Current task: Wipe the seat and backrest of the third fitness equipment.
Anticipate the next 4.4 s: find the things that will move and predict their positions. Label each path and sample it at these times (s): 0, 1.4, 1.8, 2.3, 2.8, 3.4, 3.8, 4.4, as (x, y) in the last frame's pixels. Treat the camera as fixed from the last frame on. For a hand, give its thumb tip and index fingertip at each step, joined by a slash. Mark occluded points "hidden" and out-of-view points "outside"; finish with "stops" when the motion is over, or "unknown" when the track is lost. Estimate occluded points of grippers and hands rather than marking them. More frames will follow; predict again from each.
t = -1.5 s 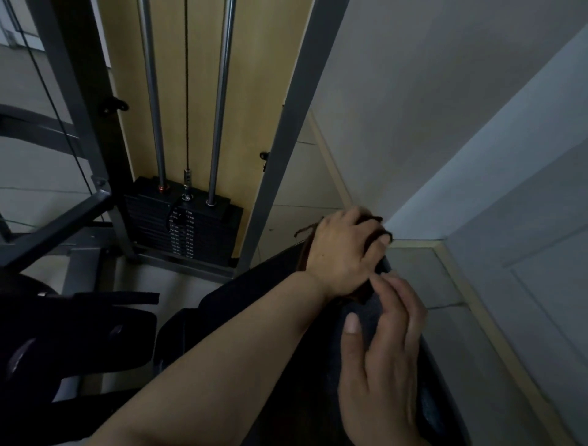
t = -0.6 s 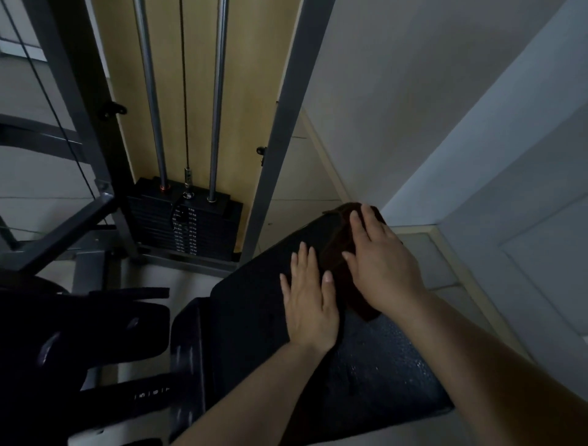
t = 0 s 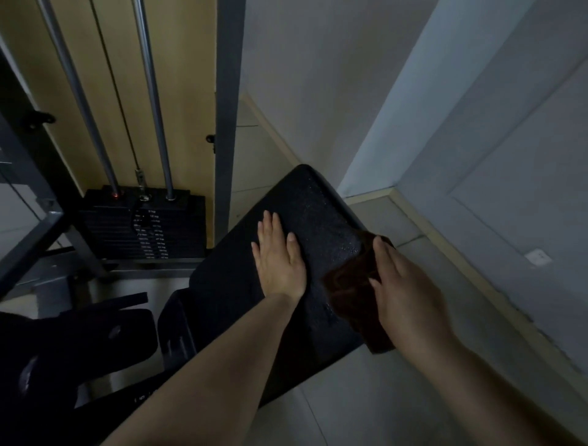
dark brown cleaning cloth: (358, 290) (358, 288) (359, 304) (349, 324) (269, 380) (312, 345) (302, 350) (245, 391)
left hand: (287, 233)/(272, 211) (278, 272)/(262, 245) (276, 282)/(262, 251) (276, 292)/(266, 258) (265, 310)/(262, 276) (258, 319)/(258, 287) (258, 319)/(257, 286) (252, 317)/(257, 287)
right hand: (373, 291)/(380, 248) (371, 279)/(392, 245) (368, 306)/(419, 292) (342, 327)/(390, 323) (258, 382)/(297, 373) (315, 340)/(348, 331) (299, 351)/(334, 344) (228, 400)/(253, 381)

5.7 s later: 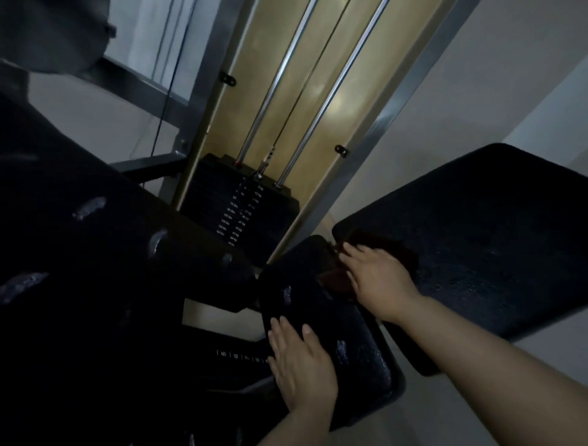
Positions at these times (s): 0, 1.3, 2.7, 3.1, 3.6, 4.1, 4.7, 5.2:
dark brown cleaning cloth: (367, 262) (362, 332) (314, 254) (326, 321) (309, 268) (325, 317) (280, 277) (295, 349)
left hand: (299, 325)/(276, 314) (285, 334)/(274, 319) (287, 333)/(273, 318) (287, 354)/(270, 335) (289, 350)/(279, 328) (359, 339)/(345, 311) (306, 258)/(290, 251) (315, 342)/(288, 320)
right hand: (345, 275)/(337, 251) (348, 414)/(342, 357) (299, 265)/(301, 241) (331, 390)/(328, 329) (299, 285)/(289, 260) (363, 323)/(340, 294) (347, 339)/(345, 313) (344, 348)/(347, 317)

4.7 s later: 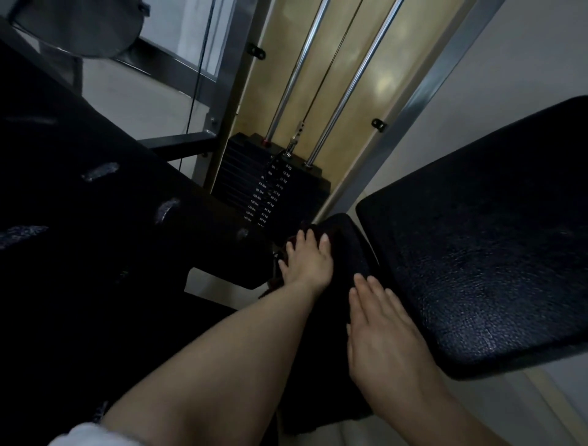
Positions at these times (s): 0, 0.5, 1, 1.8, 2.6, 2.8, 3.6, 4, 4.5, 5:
dark brown cleaning cloth: (296, 256) (302, 331) (293, 278) (298, 309) (300, 287) (292, 257) (287, 260) (296, 288) (284, 281) (287, 287)
left hand: (323, 236)/(309, 229) (324, 326)/(298, 300) (315, 262)/(294, 257) (321, 311)/(294, 286) (321, 284)/(298, 268) (303, 241)/(292, 237) (306, 247)/(289, 240) (313, 290)/(290, 275) (299, 273)/(282, 257) (305, 281)/(284, 268)
right hand: (359, 325)/(362, 297) (358, 336)/(364, 302) (353, 338)/(358, 310) (352, 324)/(351, 291) (341, 304)/(336, 269) (345, 281)/(334, 264) (348, 286)/(336, 263) (342, 273)/(337, 263) (341, 285)/(334, 262) (324, 269)/(337, 263)

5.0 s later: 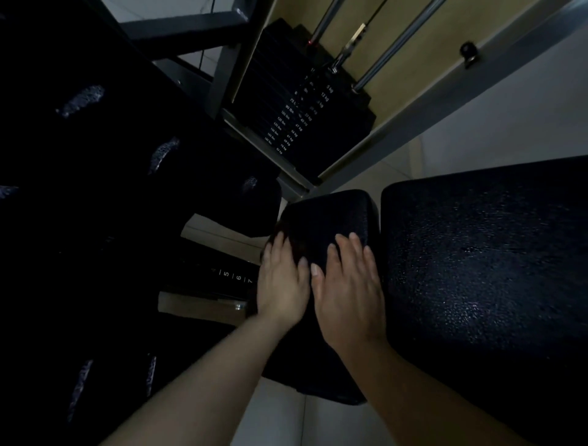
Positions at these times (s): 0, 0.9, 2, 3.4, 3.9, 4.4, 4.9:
dark brown cleaning cloth: (283, 253) (278, 307) (286, 345) (250, 257) (253, 185) (263, 192) (260, 188)
left hand: (302, 254)/(286, 231) (306, 340)/(284, 295) (324, 358)/(316, 322) (185, 174)/(191, 134) (132, 165)/(120, 122) stops
right hand: (320, 262)/(339, 250) (328, 278)/(336, 249) (331, 265)/(334, 248) (277, 234)/(298, 237) (226, 167)/(236, 144) (247, 168)/(258, 164) (254, 157)/(262, 160)

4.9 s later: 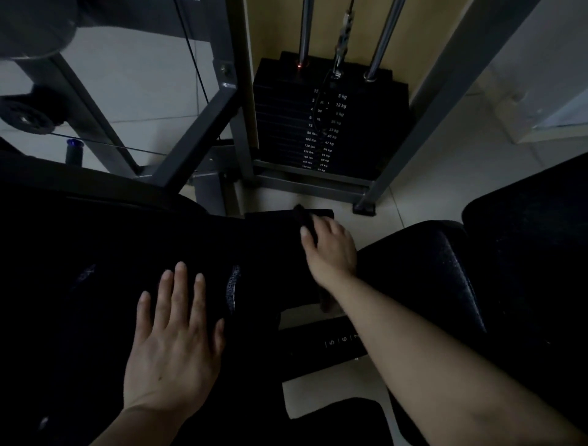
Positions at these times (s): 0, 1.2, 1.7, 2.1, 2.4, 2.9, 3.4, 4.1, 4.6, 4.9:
dark brown cleaning cloth: (323, 248) (293, 268) (299, 235) (266, 306) (273, 255) (269, 259) (262, 257) (272, 257) (275, 284) (272, 275)
right hand: (305, 226)/(312, 217) (256, 314)/(260, 277) (270, 221)/(280, 214) (231, 357)/(245, 320) (244, 233)/(261, 215) (225, 282)/(250, 246) (235, 226)/(247, 205) (251, 224)/(260, 208) (250, 300)/(274, 231) (253, 283)/(264, 273)

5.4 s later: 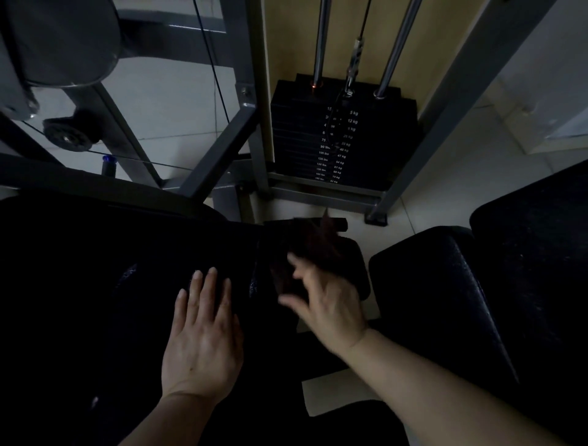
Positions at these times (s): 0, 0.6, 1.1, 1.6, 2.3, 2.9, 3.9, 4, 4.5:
dark brown cleaning cloth: (311, 257) (296, 259) (313, 279) (339, 261) (251, 272) (261, 351) (254, 300) (252, 286) (254, 352)
left hand: (236, 314)/(221, 284) (236, 310)/(220, 285) (234, 315)/(220, 286) (236, 310)/(221, 282) (193, 318)/(178, 281) stops
right hand: (278, 295)/(296, 265) (282, 234)/(300, 216) (292, 283)/(293, 251) (334, 233)/(344, 227) (227, 265)/(230, 236) (229, 396)/(228, 340) (222, 304)/(230, 264) (228, 261)/(239, 229) (217, 391)/(226, 340)

